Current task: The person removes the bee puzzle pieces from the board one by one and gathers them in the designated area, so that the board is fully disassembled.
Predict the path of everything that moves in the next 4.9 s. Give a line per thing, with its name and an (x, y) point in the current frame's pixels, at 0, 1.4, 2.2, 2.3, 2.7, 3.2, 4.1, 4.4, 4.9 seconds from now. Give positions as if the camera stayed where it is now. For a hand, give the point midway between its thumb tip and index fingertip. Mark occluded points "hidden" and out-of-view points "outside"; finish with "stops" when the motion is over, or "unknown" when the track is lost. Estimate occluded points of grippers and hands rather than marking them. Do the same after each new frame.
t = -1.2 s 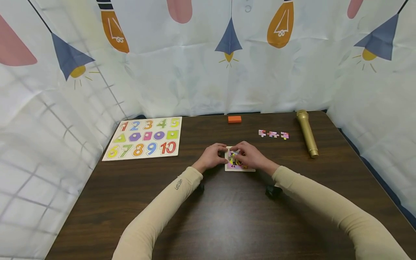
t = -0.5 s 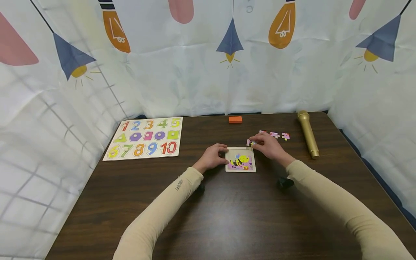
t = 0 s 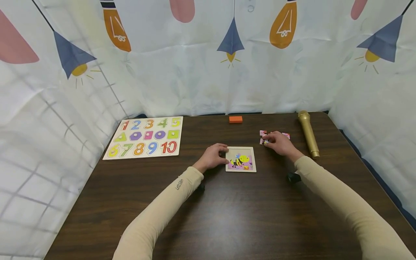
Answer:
right hand: (259, 142) (259, 142) (259, 142) (259, 142) (257, 141) (234, 154) (232, 160) stops

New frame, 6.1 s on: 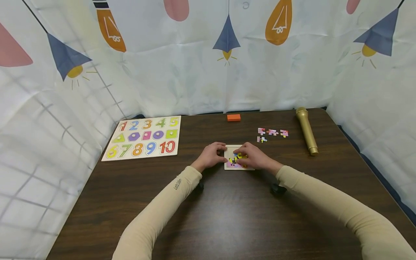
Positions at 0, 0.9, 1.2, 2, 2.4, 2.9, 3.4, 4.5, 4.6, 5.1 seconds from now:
yellow and blue striped jigsaw piece: (237, 157) (238, 157) (238, 156) (246, 150) (266, 142) (274, 141) stops
left hand: (222, 155) (222, 155) (221, 155) (221, 155) (221, 155) (221, 155) (222, 156) (224, 154) (227, 156) (232, 164)
right hand: (229, 159) (230, 159) (230, 158) (239, 152) (260, 143) (269, 141) (268, 142) (260, 143) (255, 146) (240, 160)

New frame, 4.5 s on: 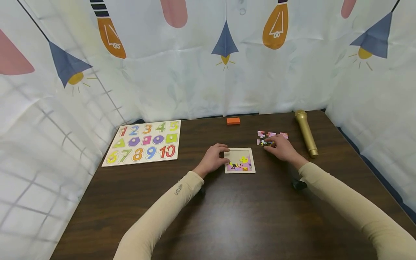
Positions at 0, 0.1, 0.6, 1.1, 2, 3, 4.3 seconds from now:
left hand: (224, 157) (227, 160) (232, 167) stops
right hand: (260, 146) (255, 148) (240, 163) stops

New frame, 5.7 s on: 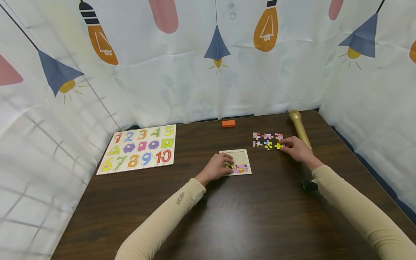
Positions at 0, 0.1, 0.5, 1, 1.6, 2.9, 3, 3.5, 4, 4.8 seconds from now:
left hand: (228, 169) (228, 170) (228, 169) (228, 169) (228, 169) (219, 165) (219, 167) stops
right hand: (276, 146) (276, 146) (275, 146) (276, 146) (274, 147) (247, 153) (240, 157) (220, 169) stops

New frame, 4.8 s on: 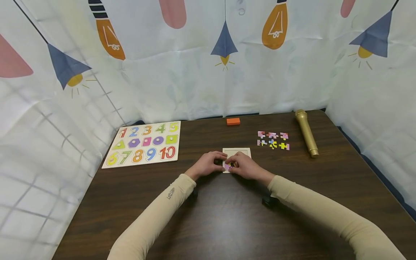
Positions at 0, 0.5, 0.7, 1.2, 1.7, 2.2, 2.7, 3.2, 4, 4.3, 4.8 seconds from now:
pink corner jigsaw piece with yellow tab: (228, 167) (227, 166) (227, 166) (227, 166) (227, 166) (228, 166) (228, 165) (232, 161) (265, 154) stops
right hand: (221, 168) (222, 168) (221, 168) (221, 168) (220, 168) (221, 168) (221, 168) (225, 162) (259, 155) (256, 155) (256, 155)

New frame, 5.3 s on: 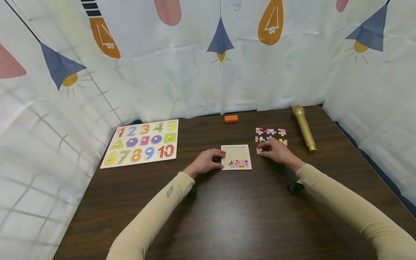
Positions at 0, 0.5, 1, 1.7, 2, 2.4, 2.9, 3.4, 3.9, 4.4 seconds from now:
right hand: (254, 152) (254, 152) (254, 151) (254, 151) (252, 150) (238, 156) (229, 162) (227, 164) stops

